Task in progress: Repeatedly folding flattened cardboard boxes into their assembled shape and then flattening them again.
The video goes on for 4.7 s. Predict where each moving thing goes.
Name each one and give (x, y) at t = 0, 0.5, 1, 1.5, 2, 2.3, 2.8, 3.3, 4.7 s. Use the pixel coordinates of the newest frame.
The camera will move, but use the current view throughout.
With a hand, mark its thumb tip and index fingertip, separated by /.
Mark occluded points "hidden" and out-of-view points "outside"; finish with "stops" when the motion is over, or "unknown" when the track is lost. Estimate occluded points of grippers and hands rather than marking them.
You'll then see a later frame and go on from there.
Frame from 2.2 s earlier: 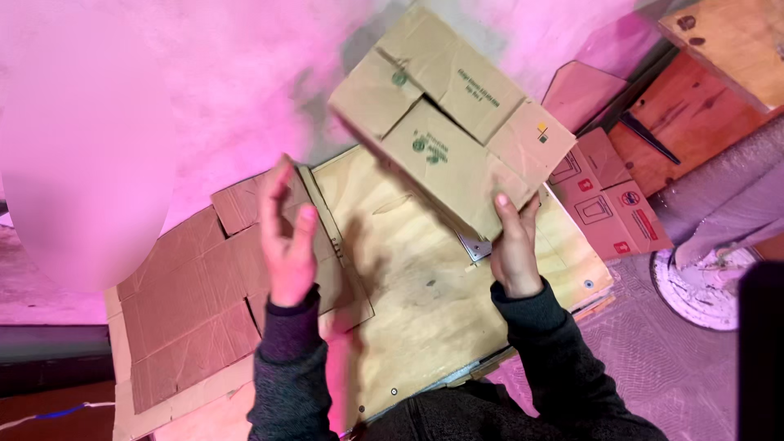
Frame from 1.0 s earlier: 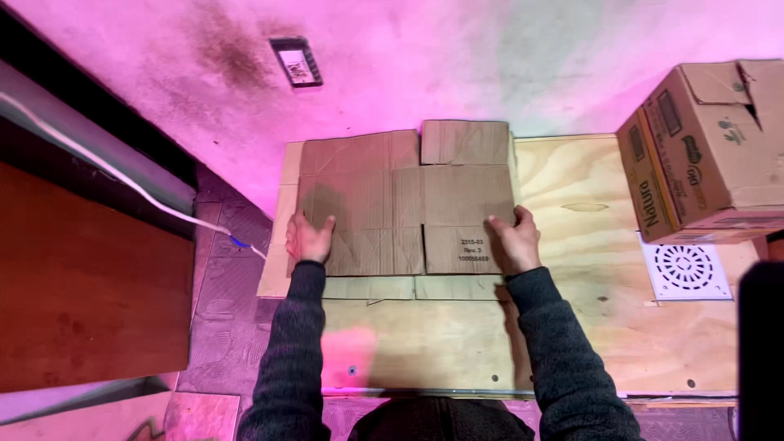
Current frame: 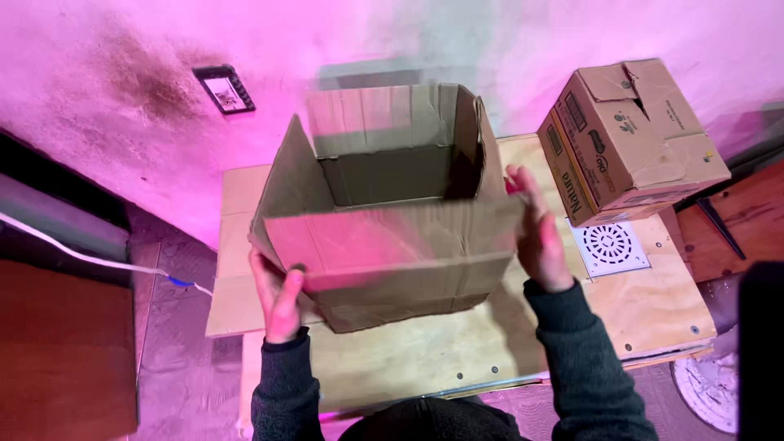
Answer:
brown cardboard box with black octagon labels: (386, 208) (422, 223) (421, 232) (437, 235) (416, 215) (381, 211) (346, 241) (398, 252) (513, 170)
left hand: (303, 267)/(267, 228) (354, 276)/(304, 247) (317, 292)/(295, 258) (343, 287)/(372, 266) (354, 264)/(368, 224) (334, 294)/(368, 268) (349, 265)/(354, 239) (436, 259)/(416, 225) (394, 275)/(334, 263)
right hand: (553, 213)/(519, 168) (478, 280)/(458, 227) (618, 226)/(604, 214) (441, 192)/(450, 155) (413, 150)/(425, 87) (332, 118)/(367, 97) (362, 234)/(372, 232) (440, 221)/(423, 204) (563, 252)/(647, 188)

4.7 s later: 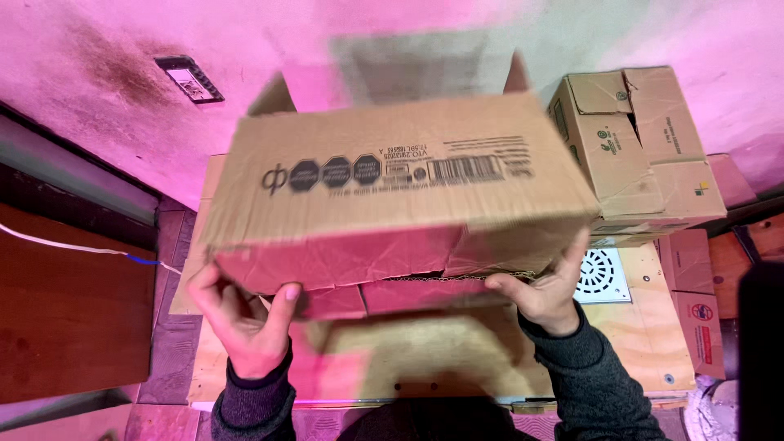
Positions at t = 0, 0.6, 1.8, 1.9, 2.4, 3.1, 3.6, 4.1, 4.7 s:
brown cardboard box with black octagon labels: (398, 196) (367, 223) (347, 257) (349, 259) (371, 248) (571, 155) (732, 100) (608, 121) (608, 121)
light Okey tuna cardboard box: (200, 239) (200, 239) (200, 239) (200, 239) (200, 239) (200, 239) (200, 239) (200, 239) (296, 232)
left hand: (290, 287)/(229, 269) (320, 284)/(257, 249) (420, 275)/(424, 264) (424, 279)/(437, 257) (432, 274)/(427, 251) (389, 222)/(404, 96) (610, 134)/(619, 93) (306, 259)/(304, 247) (204, 223)/(203, 213)
right hand: (494, 281)/(585, 223) (460, 272)/(508, 252) (434, 258)/(431, 258) (419, 250)/(428, 239) (388, 228)/(391, 219) (649, 280)/(597, 247) (699, 224)/(700, 195) (418, 264)/(442, 236) (467, 220)/(470, 211)

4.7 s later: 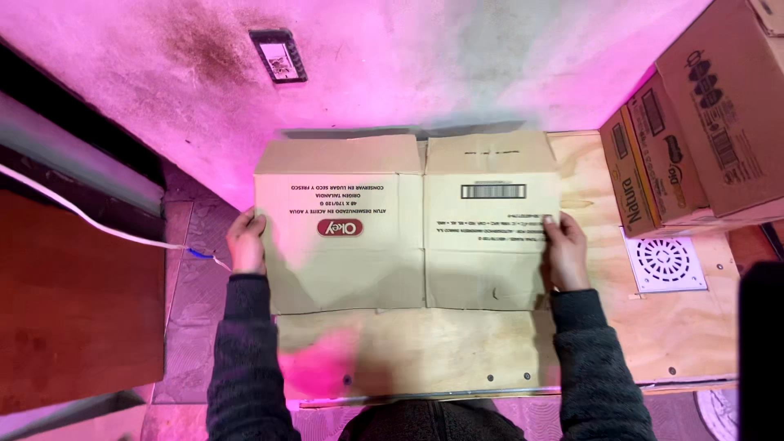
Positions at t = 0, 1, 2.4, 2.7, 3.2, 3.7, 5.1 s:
light Okey tuna cardboard box: (407, 223) (519, 199) (505, 226) (490, 233) (488, 196) (560, 211) (490, 209)
left hand: (263, 215)/(259, 205) (259, 209)/(279, 217) (283, 173)/(295, 161) (316, 204)/(287, 124) (384, 274)/(429, 241) (497, 164)/(495, 122) (481, 180)/(460, 167)
right hand: (546, 214)/(546, 205) (731, 146)/(709, 103) (591, 232)/(614, 161) (466, 273)/(488, 252) (465, 88)/(485, 20) (610, 168)/(608, 109) (593, 154)/(576, 130)

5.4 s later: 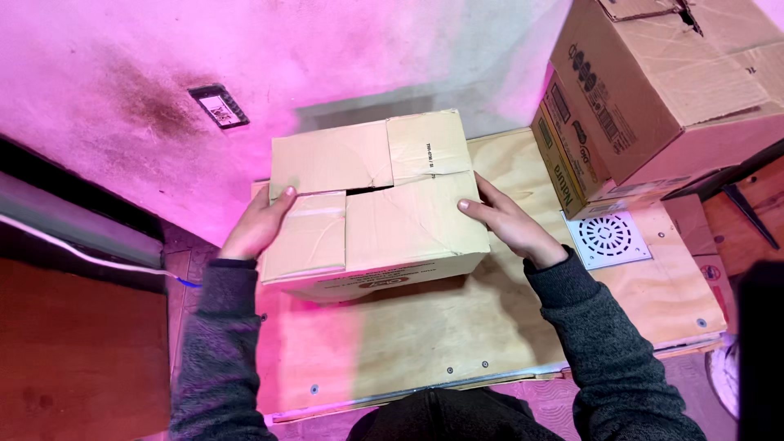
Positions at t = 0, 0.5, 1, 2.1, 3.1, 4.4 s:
light Okey tuna cardboard box: (377, 202) (388, 188) (398, 209) (390, 204) (392, 191) (375, 236)
left hand: (314, 179)/(287, 179) (197, 279)/(226, 227) (347, 273)/(303, 223) (252, 260)/(267, 250) (299, 269)/(322, 231) (415, 248)/(416, 242)
right hand: (456, 202)/(467, 168) (555, 238)/(553, 199) (461, 248)/(479, 188) (484, 252)/(457, 218) (391, 142)/(387, 103) (411, 248)/(412, 229)

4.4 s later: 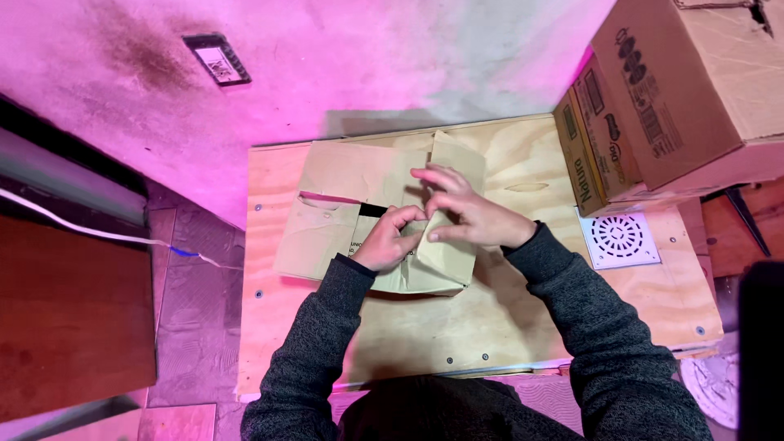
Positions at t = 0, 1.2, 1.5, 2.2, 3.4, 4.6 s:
light Okey tuna cardboard box: (382, 218) (410, 220) (461, 129) outside outside outside
left hand: (428, 237)/(429, 231) (342, 236)/(328, 206) (336, 198)/(323, 104) outside (338, 275)/(346, 275) (357, 277)/(360, 295)
right hand: (426, 239)/(429, 218) (487, 271)/(520, 228) (623, 304)/(703, 225) outside (418, 260)/(417, 251) (428, 271)/(421, 278)

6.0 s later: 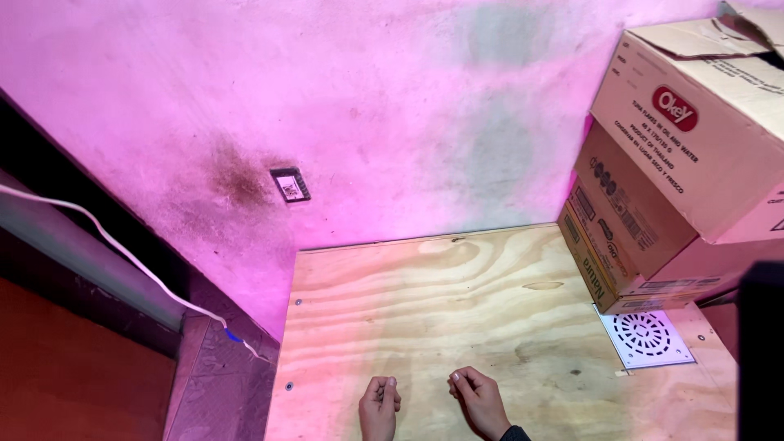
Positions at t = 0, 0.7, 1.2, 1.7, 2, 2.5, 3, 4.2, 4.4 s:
light Okey tuna cardboard box: (698, 123) (698, 123) (746, 136) (443, 233) (407, 322) (430, 334) (452, 300) (366, 271) (389, 277)
left hand: (391, 377)/(397, 387) (380, 348)/(384, 356) (770, 230)/(678, 150) (368, 368)/(369, 328) (361, 396)/(332, 356) (402, 347)/(393, 297) (346, 282)/(355, 258) (293, 272)/(284, 255) (303, 296)/(310, 285)
right hand: (454, 374)/(450, 381) (537, 349)/(535, 336) outside (565, 379)/(596, 346) (494, 394)/(487, 384) (400, 340)/(413, 341) (531, 297)/(526, 326) (366, 357)/(369, 302) (342, 377)/(346, 310)

